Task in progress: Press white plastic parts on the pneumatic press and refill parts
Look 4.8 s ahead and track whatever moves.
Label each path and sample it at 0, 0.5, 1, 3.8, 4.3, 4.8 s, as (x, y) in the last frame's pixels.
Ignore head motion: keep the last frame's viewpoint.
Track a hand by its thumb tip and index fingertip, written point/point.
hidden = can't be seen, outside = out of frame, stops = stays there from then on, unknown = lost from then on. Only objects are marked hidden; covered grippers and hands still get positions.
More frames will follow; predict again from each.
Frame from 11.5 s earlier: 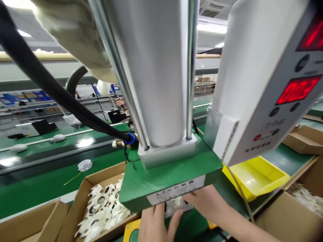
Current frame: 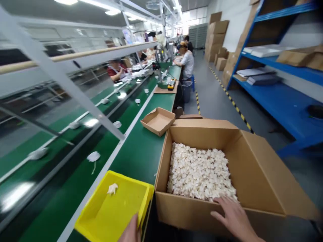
yellow plastic tray: (116, 208) (218, 169) (224, 154) (204, 158) (205, 159) (210, 163)
left hand: (137, 230)/(143, 217) (218, 196)/(224, 193) (179, 152)/(177, 149) unknown
right hand: (215, 209)/(215, 201) (235, 165)/(232, 162) (224, 160)/(231, 152) (204, 164)/(207, 152) (206, 165)/(207, 152) (215, 167)/(217, 155)

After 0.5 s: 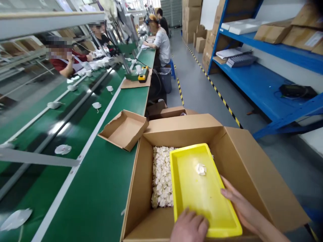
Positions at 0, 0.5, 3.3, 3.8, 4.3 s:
yellow plastic tray: (203, 190) (209, 158) (189, 164) (190, 165) (196, 166)
left hand: (206, 235)/(212, 225) (161, 161)/(159, 158) unknown
right hand: (223, 187)/(218, 175) (210, 166)/(217, 154) (190, 170)/(191, 155) (191, 172)/(192, 156) (202, 172)/(202, 156)

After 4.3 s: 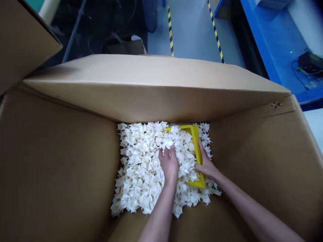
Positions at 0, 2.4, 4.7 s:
yellow plastic tray: (188, 156) (193, 149) (193, 149)
heap of white plastic parts: (181, 152) (166, 202) (195, 147)
left hand: (174, 148)/(169, 145) (153, 187)/(151, 185) (192, 152)/(183, 146)
right hand: (196, 166)/(198, 141) (180, 190)/(176, 183) (206, 152)/(206, 141)

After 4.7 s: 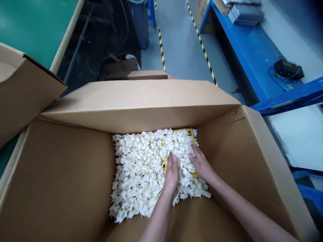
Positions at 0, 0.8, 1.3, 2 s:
yellow plastic tray: (181, 153) (181, 154) (182, 176) outside
heap of white plastic parts: (181, 152) (180, 153) (181, 175) hidden
left hand: (177, 157)/(171, 152) (170, 161)/(169, 159) (169, 185)/(168, 182) unknown
right hand: (190, 156)/(192, 146) (193, 157)/(198, 146) (197, 175)/(196, 166) unknown

